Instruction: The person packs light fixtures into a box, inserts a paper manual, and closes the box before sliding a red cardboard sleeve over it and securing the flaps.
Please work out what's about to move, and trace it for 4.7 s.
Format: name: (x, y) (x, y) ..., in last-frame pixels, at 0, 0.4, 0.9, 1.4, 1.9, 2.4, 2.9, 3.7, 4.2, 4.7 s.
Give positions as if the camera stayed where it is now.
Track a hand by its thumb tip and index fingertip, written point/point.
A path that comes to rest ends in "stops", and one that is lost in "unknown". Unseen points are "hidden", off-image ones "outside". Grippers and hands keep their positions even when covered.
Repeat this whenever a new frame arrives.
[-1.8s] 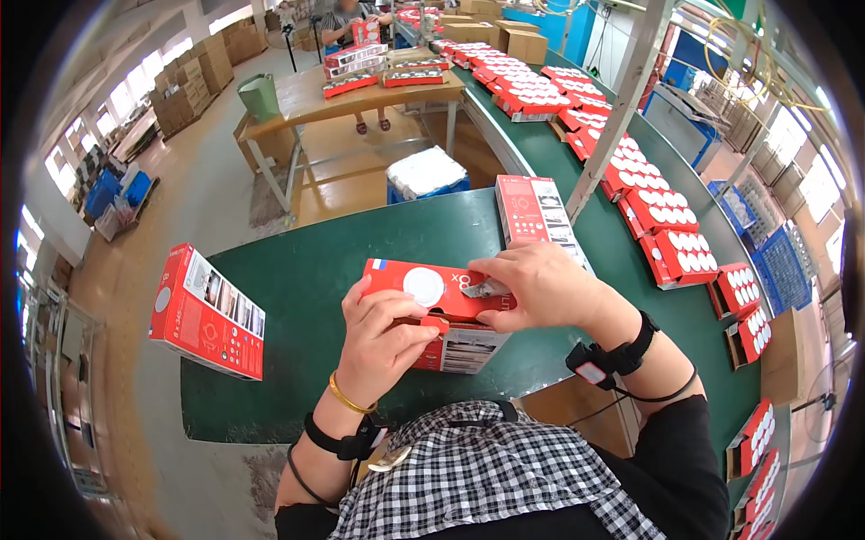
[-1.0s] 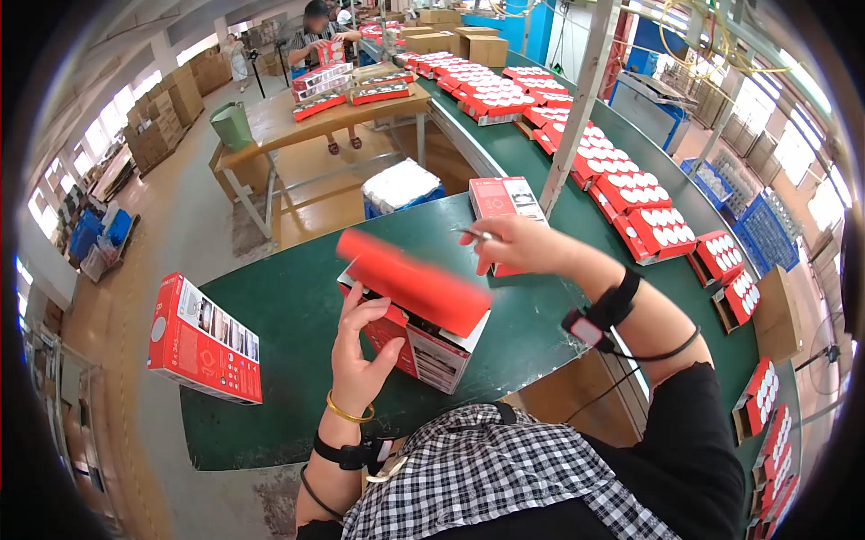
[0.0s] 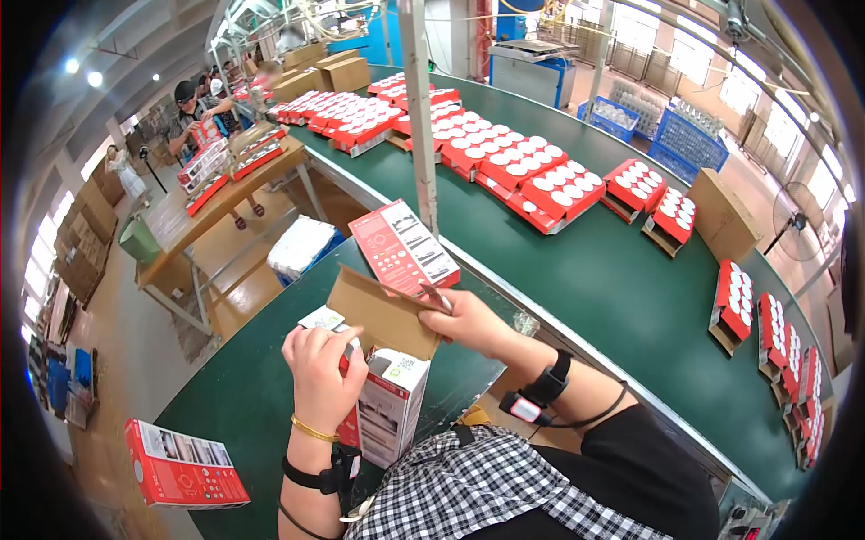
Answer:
red Xanlite cardboard box sleeve: (372, 385) (373, 427) (375, 431) (374, 438) (373, 433) (366, 416) (367, 409) (379, 417) (328, 444) (282, 449)
brown cardboard tray of light fixtures: hidden hidden hidden hidden hidden hidden (426, 373) (461, 384) (439, 400) (471, 388)
small metal blade tool: (435, 296) (467, 375) (478, 336) stops
left hand: (353, 353)/(352, 335) (420, 393)/(418, 382) (412, 411)/(415, 388) (415, 412)/(418, 390) (415, 401)/(419, 390) (400, 387)/(400, 377) (401, 389)/(407, 376) (310, 448)/(317, 445) (264, 469)/(278, 470) (211, 488)/(215, 476)
right hand: (421, 317)/(418, 316) (459, 386)/(462, 384) (446, 362)/(439, 353) (406, 361)/(398, 351) (453, 406)/(445, 403) (464, 409)/(475, 397) (438, 373)/(444, 362) (448, 384)/(446, 385) (483, 372)/(481, 371) (532, 357)/(530, 354)

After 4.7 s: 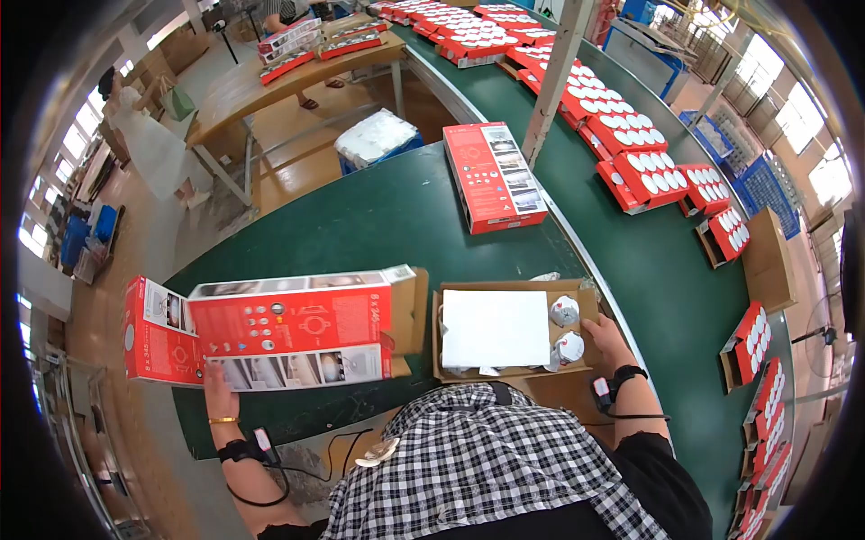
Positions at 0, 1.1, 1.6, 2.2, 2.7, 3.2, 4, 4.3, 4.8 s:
red Xanlite cardboard box sleeve: (297, 333) (333, 326) (333, 326) (333, 326) (340, 323) (347, 321) hidden hidden hidden
brown cardboard tray of light fixtures: (514, 329) (523, 331) (517, 331) (522, 324) (533, 334) (528, 337) (323, 329) (354, 325) (351, 320)
white paper manual: (495, 328) (511, 315) (461, 297) (245, 423) stops
left hand: (209, 362)/(217, 348) (443, 358)/(448, 321) (401, 324)/(416, 306) (251, 462)/(245, 448) (284, 365)/(261, 349) (459, 357)/(455, 338) (268, 386)/(264, 371) (296, 382)/(294, 364) (297, 323)/(296, 319)
right hand: (583, 321)/(581, 317) (591, 328)/(583, 326) (582, 321)/(566, 323) (584, 320)/(568, 321) (591, 322)/(582, 321) (596, 325)/(595, 328) (379, 268)/(396, 264) (420, 255)/(434, 251) (341, 342)/(327, 339)

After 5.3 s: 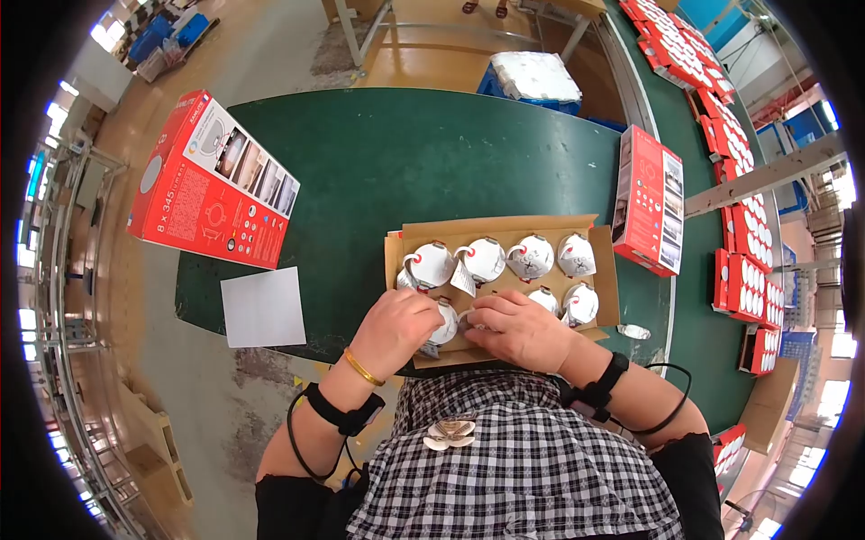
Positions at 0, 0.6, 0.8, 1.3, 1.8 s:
left hand: (434, 329)/(437, 323) (494, 263)/(497, 257) (494, 305)/(496, 300) (487, 337)/(503, 306) (485, 343)/(499, 307)
right hand: (488, 348)/(474, 336) (530, 302)/(521, 270) (531, 325)/(524, 310) (522, 335)/(522, 324) (512, 333)/(516, 324)

